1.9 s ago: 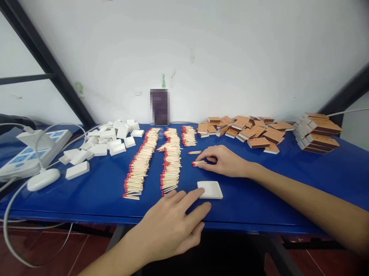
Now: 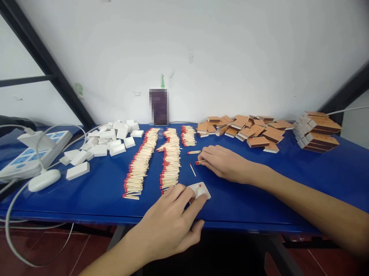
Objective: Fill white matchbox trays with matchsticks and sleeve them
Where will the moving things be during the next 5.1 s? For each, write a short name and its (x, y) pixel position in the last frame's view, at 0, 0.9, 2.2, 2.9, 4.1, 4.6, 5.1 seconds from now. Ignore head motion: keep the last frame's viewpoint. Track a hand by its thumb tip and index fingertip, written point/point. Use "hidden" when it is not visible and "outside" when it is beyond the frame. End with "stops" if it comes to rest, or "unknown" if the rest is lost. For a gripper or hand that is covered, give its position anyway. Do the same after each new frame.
small bunch of red-tipped matchsticks: (201, 163) (202, 161) hidden (202, 160) (204, 169) (199, 190) (199, 193)
left hand: (200, 220)/(208, 197) (205, 186)/(197, 192) (199, 169)/(214, 171) (204, 191)/(206, 191) (197, 195)/(198, 187) (198, 195)/(197, 187) (199, 197)/(195, 192)
right hand: (201, 162)/(203, 166) (203, 162)/(205, 168) (203, 161)/(204, 166) (203, 160)/(204, 165) (204, 169)/(208, 175) (200, 189)/(197, 193) (204, 191)/(199, 196)

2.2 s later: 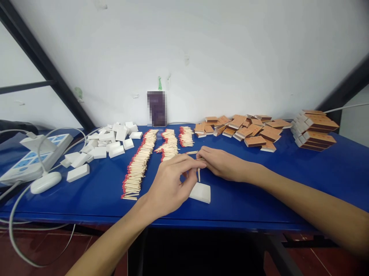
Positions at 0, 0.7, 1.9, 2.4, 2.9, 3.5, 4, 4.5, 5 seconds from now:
small bunch of red-tipped matchsticks: hidden (200, 160) (201, 169) (196, 190) (196, 193) (195, 194) (195, 192) (197, 192) (200, 193)
left hand: (194, 169)/(209, 171) (201, 191)/(203, 191) (194, 195)/(195, 187) (196, 195)/(194, 187) (196, 197)/(192, 192) (193, 195)/(197, 185) (193, 193)/(195, 188) (194, 192)/(195, 189) (195, 195)/(195, 193)
right hand: (200, 161)/(201, 166) (200, 160)/(202, 165) (201, 169)/(205, 175) (197, 189)/(194, 193) (200, 191)/(196, 196) (203, 191)/(197, 196) (202, 189)/(201, 193) (206, 189)/(204, 193) (190, 169)/(196, 170)

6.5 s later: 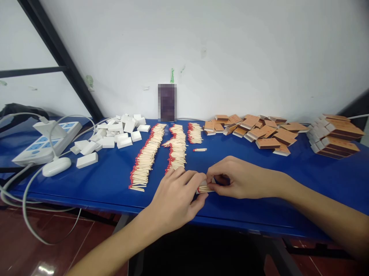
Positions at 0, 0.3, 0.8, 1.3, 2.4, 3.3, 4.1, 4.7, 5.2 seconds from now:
small bunch of red-tipped matchsticks: (205, 189) (206, 189) (208, 193) stops
left hand: (203, 191)/(204, 187) (202, 192)/(205, 186) (206, 194)/(207, 190) (205, 198)/(206, 194) stops
right hand: (212, 187)/(219, 191) (212, 168)/(216, 169) (202, 152)/(201, 151) (204, 153)/(202, 154) (204, 152)/(201, 153) (205, 152)/(198, 150) (204, 152)/(198, 149) (204, 152)/(199, 151) (204, 152)/(200, 152)

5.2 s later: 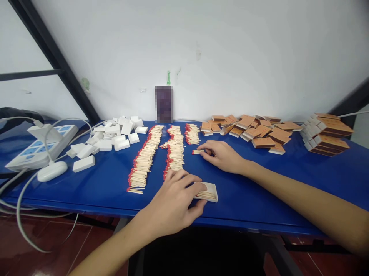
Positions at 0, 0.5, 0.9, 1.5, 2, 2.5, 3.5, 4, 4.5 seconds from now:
right hand: (201, 153)/(198, 152) (201, 154)/(199, 154) (200, 154)/(199, 154) (200, 151)/(199, 154) (200, 152)/(200, 154) (201, 152)/(200, 154) (194, 144)/(196, 147) (196, 146)/(199, 148) (199, 147)/(201, 149)

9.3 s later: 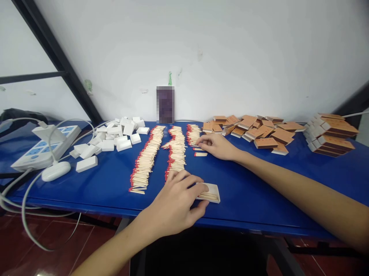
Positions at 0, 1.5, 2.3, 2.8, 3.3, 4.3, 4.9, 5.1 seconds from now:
white matchbox tray: (209, 192) (208, 192) (208, 192) (208, 193) (208, 193) (207, 193) (207, 191) (202, 184)
small bunch of red-tipped matchsticks: (208, 196) (207, 196) (207, 196) (208, 196) (208, 196) (207, 196) (206, 195) (202, 188)
left hand: (206, 200)/(208, 196) (206, 200)/(208, 195) (206, 200)/(208, 195) (207, 200)/(209, 195) (206, 200)/(208, 195) (205, 200)/(208, 196) (204, 199)/(207, 189) (201, 194)/(207, 180)
right hand: (199, 145)/(196, 147) (201, 146)/(195, 148) (202, 146)/(195, 148) (200, 146)/(195, 148) (196, 148)/(196, 150) (197, 148)/(198, 152) (200, 160)/(199, 154) (200, 160)/(201, 156)

